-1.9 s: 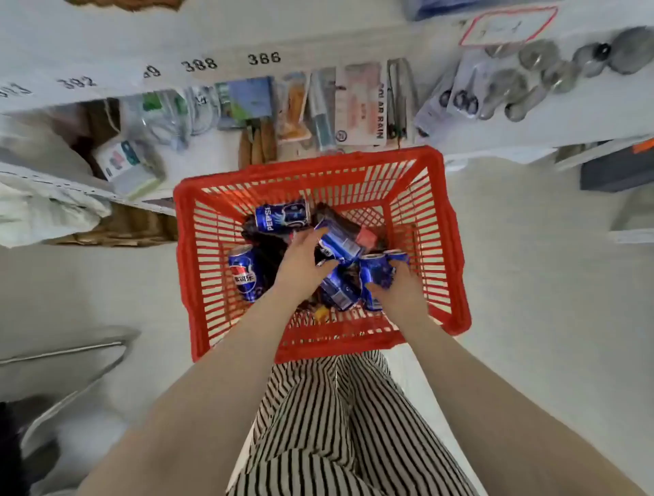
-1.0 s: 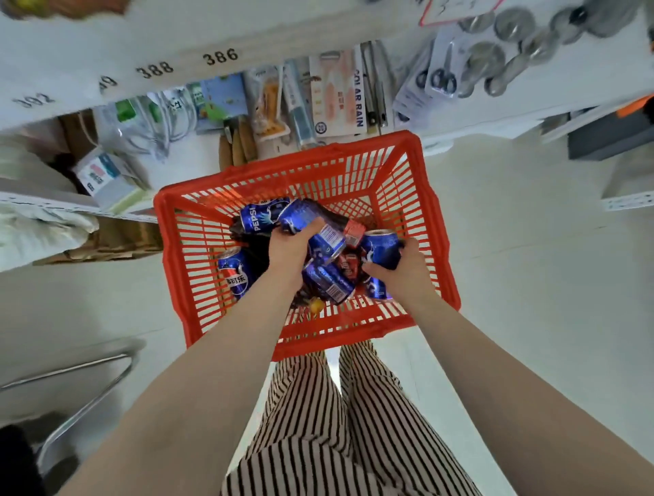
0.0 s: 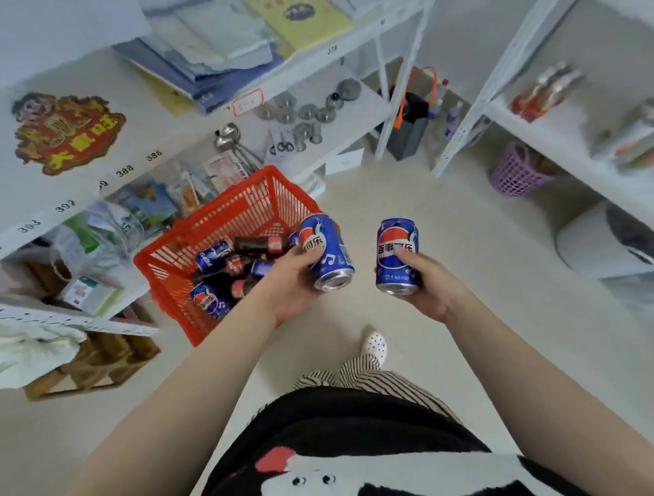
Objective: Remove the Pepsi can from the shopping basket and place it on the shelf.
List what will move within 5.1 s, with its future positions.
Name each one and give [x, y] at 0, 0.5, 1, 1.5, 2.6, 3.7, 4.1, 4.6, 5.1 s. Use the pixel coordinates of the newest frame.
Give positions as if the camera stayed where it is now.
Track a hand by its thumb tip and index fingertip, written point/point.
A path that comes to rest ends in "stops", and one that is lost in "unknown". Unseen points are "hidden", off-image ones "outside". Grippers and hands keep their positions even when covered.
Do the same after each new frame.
blue Pepsi can: [326, 252] [548, 280] outside outside outside outside outside stops
blue Pepsi can: [396, 256] [625, 306] outside outside outside outside outside outside outside
left hand: [325, 250]/[332, 243] [551, 288]/[513, 266] outside outside outside outside outside outside outside
right hand: [393, 252]/[382, 254] [609, 301]/[581, 294] outside outside outside outside outside outside outside

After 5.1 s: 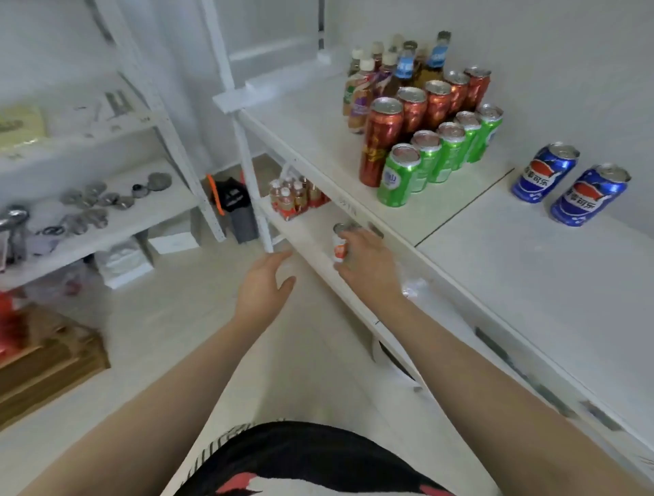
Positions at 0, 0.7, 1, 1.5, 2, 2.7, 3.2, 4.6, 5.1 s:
left hand: [292, 278]/[288, 251] outside outside outside outside outside outside outside outside
right hand: [338, 263]/[339, 236] [8, 409]/[21, 374] outside outside outside outside outside outside outside

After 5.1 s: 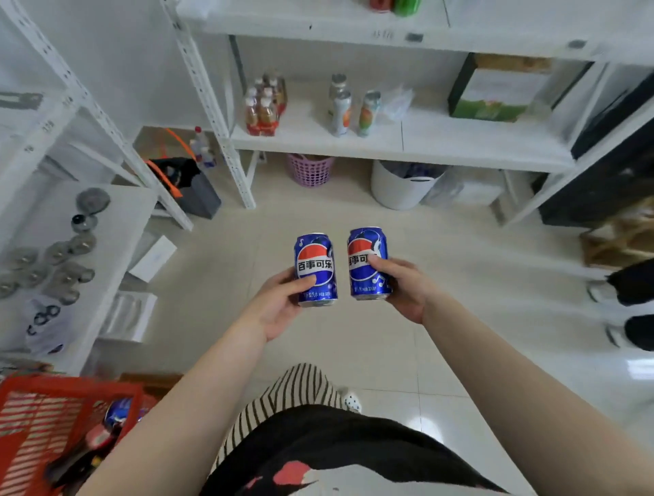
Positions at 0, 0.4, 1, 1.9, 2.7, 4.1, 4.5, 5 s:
blue Pepsi can: [316, 269] [383, 172] [471, 42] outside outside outside outside hidden
blue Pepsi can: [368, 263] [423, 186] [498, 72] outside outside outside outside hidden
left hand: [315, 285]/[319, 273] [382, 182]/[381, 180] [467, 51]/[466, 54] outside outside [464, 11]/outside [403, 115]/[383, 100] [322, 285]/[288, 279]
right hand: [365, 261]/[358, 264] [427, 172]/[419, 180] [512, 45]/[497, 60] outside outside [486, 1]/outside [417, 94]/[401, 78] [331, 248]/[305, 235]

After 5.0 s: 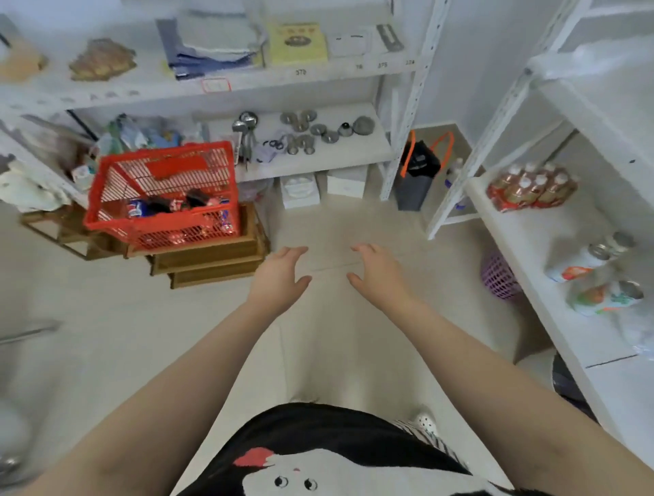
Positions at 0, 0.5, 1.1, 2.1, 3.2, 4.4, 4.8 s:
blue Pepsi can: [138, 210] [138, 210] [138, 210] [138, 210] [138, 210] [133, 144] [173, 139]
blue Pepsi can: [224, 215] [224, 215] [224, 215] [226, 208] [188, 205] [172, 153] [200, 162]
left hand: [309, 275]/[305, 245] [193, 227]/[185, 206] [134, 175]/[127, 165] [181, 204]/[182, 202] [146, 213]/[123, 216] [134, 137]/[144, 146] [167, 134]/[180, 147]
right hand: [349, 273]/[355, 247] [226, 224]/[228, 205] [170, 169]/[175, 157] [212, 213]/[234, 205] [175, 207]/[196, 198] [156, 149]/[175, 149] [182, 152]/[208, 161]

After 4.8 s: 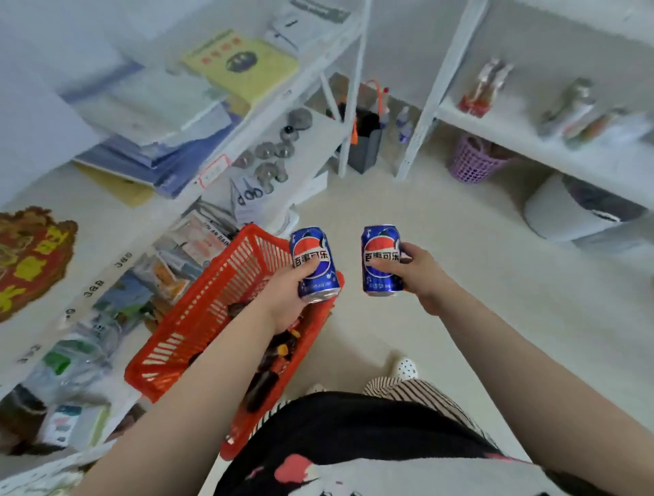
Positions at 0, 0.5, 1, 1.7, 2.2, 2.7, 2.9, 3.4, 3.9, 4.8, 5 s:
blue Pepsi can: [314, 264] [469, 253] [600, 232] outside outside outside outside outside outside outside outside
blue Pepsi can: [381, 260] [556, 257] outside outside outside outside outside outside outside outside outside
left hand: [320, 264]/[328, 265] [496, 259]/[488, 256] [651, 232]/[638, 231] outside outside outside outside outside outside outside outside
right hand: [371, 265]/[380, 252] [548, 256]/[547, 250] outside outside outside outside outside outside outside outside outside

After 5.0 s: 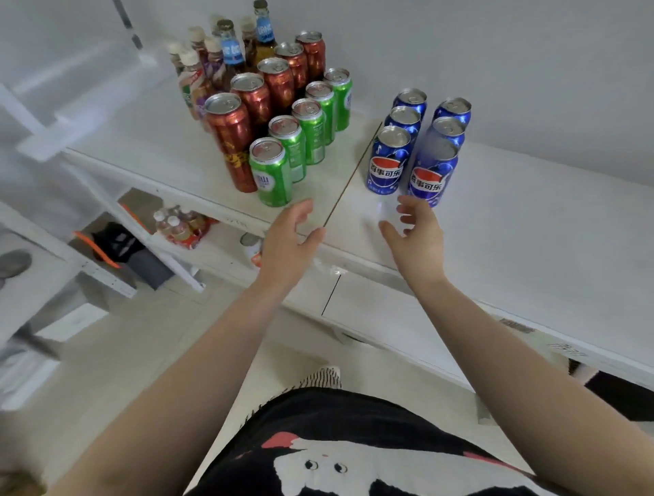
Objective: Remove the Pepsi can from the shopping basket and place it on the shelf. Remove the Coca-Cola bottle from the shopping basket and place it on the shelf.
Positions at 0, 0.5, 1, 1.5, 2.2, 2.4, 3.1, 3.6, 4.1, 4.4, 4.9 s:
left hand: [322, 230]/[313, 202] [116, 431]/[98, 404] outside outside outside outside outside outside outside outside outside
right hand: [382, 222]/[400, 200] [172, 393]/[169, 351] outside outside outside outside outside outside outside outside outside

